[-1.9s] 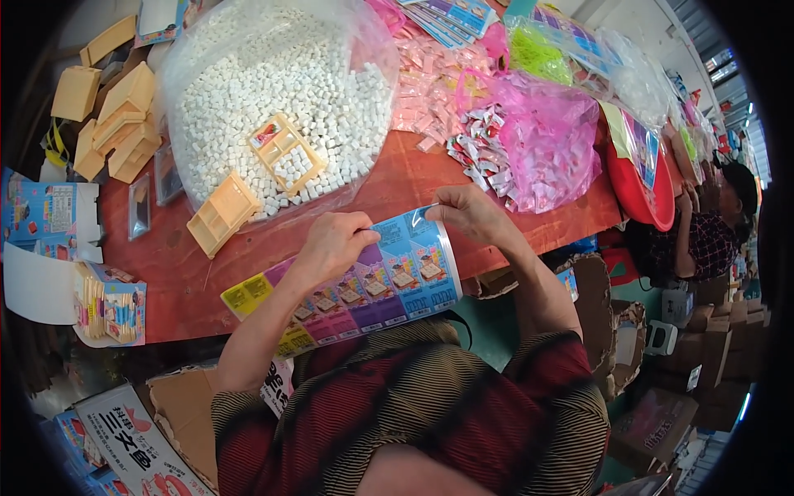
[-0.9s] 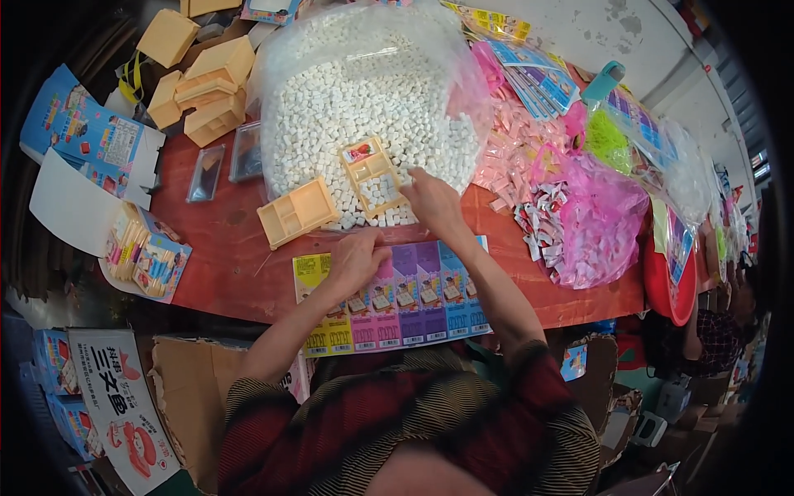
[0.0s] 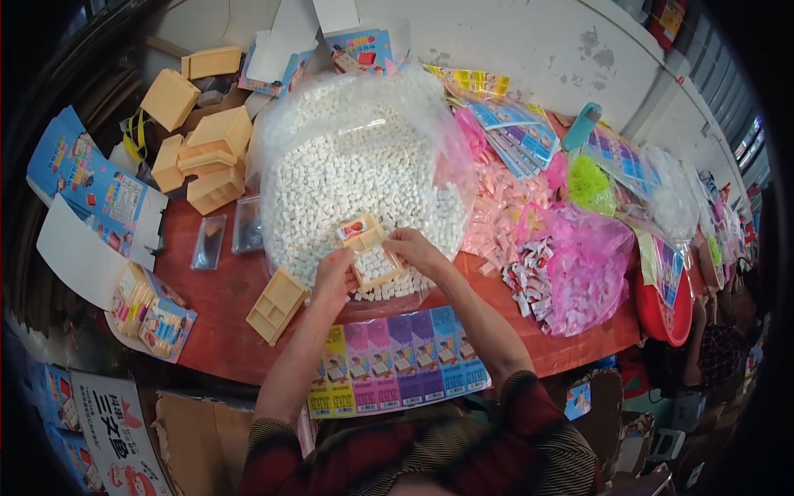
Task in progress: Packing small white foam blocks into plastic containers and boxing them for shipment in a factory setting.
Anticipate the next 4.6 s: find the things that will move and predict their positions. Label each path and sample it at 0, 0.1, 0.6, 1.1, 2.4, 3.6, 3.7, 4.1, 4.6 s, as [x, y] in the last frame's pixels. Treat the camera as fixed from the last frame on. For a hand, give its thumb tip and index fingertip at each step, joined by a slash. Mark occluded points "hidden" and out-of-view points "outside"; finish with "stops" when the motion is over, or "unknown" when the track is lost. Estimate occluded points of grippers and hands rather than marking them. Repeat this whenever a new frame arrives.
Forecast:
beige compartment tray: [370, 250] [363, 252] [354, 253] [350, 241] [385, 307] [404, 296] stops
blue label sticker: [470, 352] [470, 352] [470, 352] [470, 352] [470, 352] [470, 352] [470, 352] [465, 352] [536, 345]
clear plastic lid: hidden hidden [374, 151] [364, 133] [384, 306] [401, 296] stops
left hand: [353, 250]/[357, 250] [355, 250]/[361, 243] [349, 257]/[352, 243] [340, 240]/[347, 230] [381, 316]/[384, 298] [400, 303]/[399, 288] stops
right hand: [385, 245]/[388, 252] [382, 246]/[385, 253] [396, 164]/[396, 165] [401, 145]/[392, 137] [455, 278]/[453, 268] [466, 317]/[463, 305] [467, 317]/[463, 307] [469, 321]/[468, 312] [596, 303]/[599, 297]

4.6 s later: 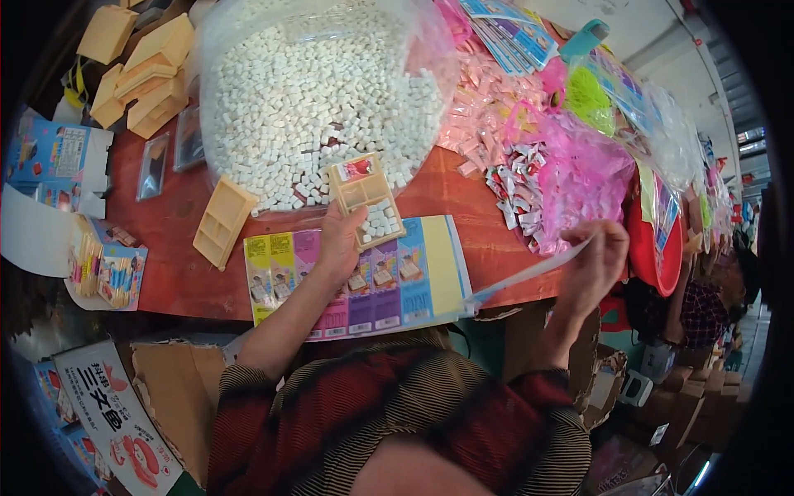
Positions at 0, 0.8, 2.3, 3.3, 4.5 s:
beige compartment tray: [365, 201] [381, 200] [369, 193] [374, 195] [396, 194]
blue label sticker: [527, 273] [376, 189] [362, 189] [376, 184] [375, 183]
clear plastic lid: [365, 201] [384, 207] [372, 200] [377, 203] [395, 201]
left hand: [369, 210]/[365, 192] [386, 215]/[382, 193] [374, 213]/[373, 195] [372, 216]/[372, 192] [369, 203]/[344, 176]
right hand: [599, 233]/[602, 225] [431, 167]/[427, 156] [403, 186]/[418, 154] [427, 160]/[434, 149] [412, 190]/[401, 185]

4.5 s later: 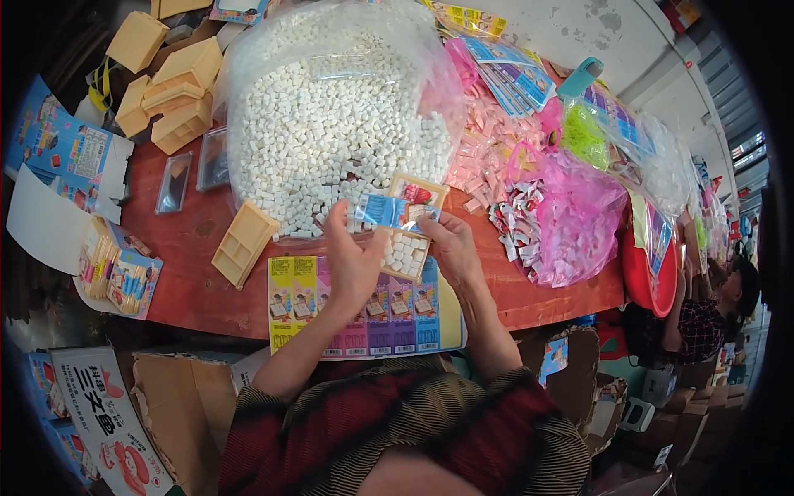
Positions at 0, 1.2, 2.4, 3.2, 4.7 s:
beige compartment tray: [409, 226] [336, 252] [186, 250] stops
beige compartment tray: [244, 242] [244, 242] [284, 194] [329, 179] [332, 156]
beige compartment tray: hidden hidden [278, 206] [292, 184] [292, 184]
blue label sticker: [392, 215] [327, 252] [182, 243] stops
clear plastic lid: [408, 232] [337, 254] [188, 253] stops
left hand: [384, 233]/[362, 208] [342, 259]/[343, 249] [252, 224]/[257, 218] [324, 182]/[324, 173] [329, 155]/[333, 150]
right hand: [423, 223]/[412, 218] [361, 257]/[352, 223] [313, 212]/[314, 208] [362, 163]/[364, 138] [366, 115]/[361, 120]

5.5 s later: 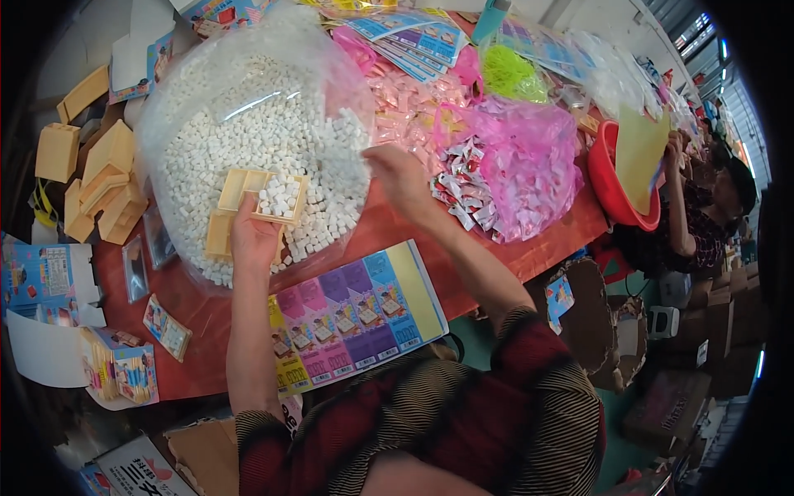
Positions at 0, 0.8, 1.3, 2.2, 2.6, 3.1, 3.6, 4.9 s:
beige compartment tray: [263, 196] [284, 210] [284, 213] [290, 211] [309, 217] [304, 218] [288, 229] [269, 249]
clear plastic lid: [247, 97] [247, 97] [247, 97] [247, 97] [247, 97] [247, 97] [247, 97] [261, 172]
small red and silver packet: hidden hidden hidden hidden [299, 175] [281, 191] [265, 201] [245, 222]
handful of small white blocks: [280, 197] [300, 214] [301, 218] [305, 221] [321, 232] [316, 234] [300, 247] [282, 267]
left hand: [250, 196]/[259, 184] [271, 208]/[280, 196] [270, 214]/[280, 202] [272, 209]/[279, 196] [299, 210]/[302, 197] [294, 212]/[297, 197] [275, 224]/[283, 205] [255, 246]/[258, 228]
right hand: [373, 166]/[368, 158] [447, 197]/[448, 197] [401, 192]/[413, 191] [434, 108]/[437, 108] [307, 183]/[299, 171] [300, 193]/[290, 187] [278, 108]/[270, 107] [288, 168]/[285, 169]

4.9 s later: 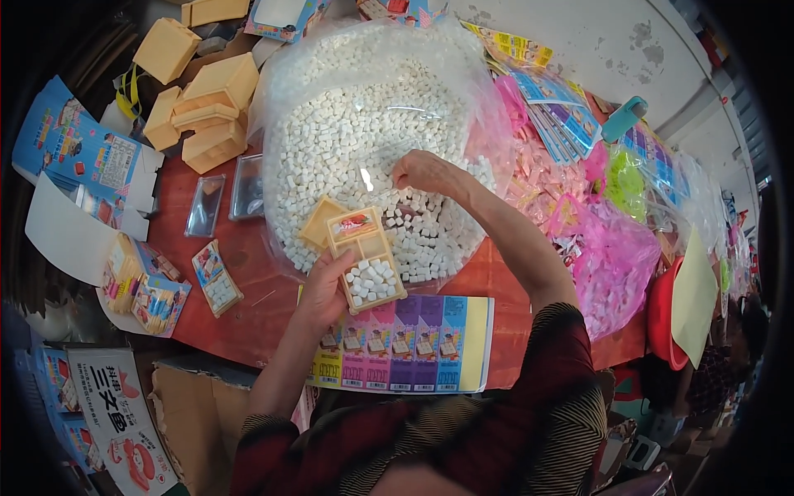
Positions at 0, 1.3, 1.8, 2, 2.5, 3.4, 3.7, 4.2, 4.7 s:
beige compartment tray: [366, 259] [344, 250] [342, 243] [344, 244] [348, 246] [345, 246] [350, 246] [377, 251] [394, 250]
clear plastic lid: [378, 177] hidden hidden hidden hidden [417, 115] [412, 111] [437, 169] [405, 246]
small red and silver packet: [354, 223] [333, 219] [334, 214] [336, 214] [341, 216] [338, 216] [341, 215] [363, 217] [382, 215]
handful of small white blocks: [372, 281] [346, 266] [344, 258] [345, 259] [349, 262] [347, 261] [353, 265] [383, 269] [402, 269]
left hand: [356, 251]/[363, 234] [334, 244]/[351, 235] [330, 235]/[349, 229] unknown
right hand: [406, 186]/[403, 186] [383, 192]/[385, 187] [382, 185]/[390, 181] [386, 191]/[393, 188] [392, 194]/[392, 188] [410, 142]/[413, 142] [442, 122]/[440, 121] [470, 175]/[471, 179] [423, 232]/[422, 233]

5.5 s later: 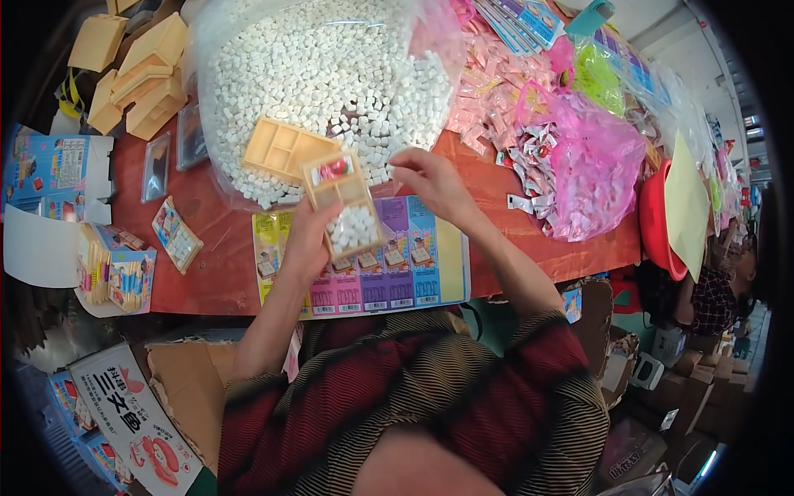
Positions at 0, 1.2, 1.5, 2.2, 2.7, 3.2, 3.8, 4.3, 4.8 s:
beige compartment tray: [342, 205] [342, 257] [343, 257] [356, 223] [357, 223] [358, 224] [383, 217] [384, 215] [377, 217]
blue label sticker: [423, 250] [423, 250] [423, 250] [425, 271] [438, 282] [554, 277] [376, 209] [379, 208] [364, 225]
clear plastic lid: [342, 205] [342, 257] [343, 257] [356, 223] [357, 223] [358, 224] [386, 223] [387, 221] [379, 222]
small red and silver packet: [333, 170] [327, 228] [328, 229] [340, 193] [341, 192] [345, 191] [368, 179] stops
handful of small white blocks: [352, 228] [354, 279] [355, 279] [368, 242] [369, 242] [370, 244] [396, 243] [398, 240] [389, 247]
left hand: [341, 203]/[340, 181] [340, 259]/[334, 238] [340, 260]/[331, 236] [355, 223]/[350, 202] [356, 222]/[351, 202] [358, 221]/[353, 203] [377, 217]/[374, 203] [379, 220]/[376, 201] [374, 216]/[372, 193]
right hand: [398, 179]/[397, 163] [429, 231]/[426, 213] [433, 234]/[428, 216] [426, 221]/[428, 213] [465, 275]/[464, 274] [612, 222]/[612, 214] [431, 174]/[441, 171] [420, 185]/[437, 171] [402, 209]/[413, 181]

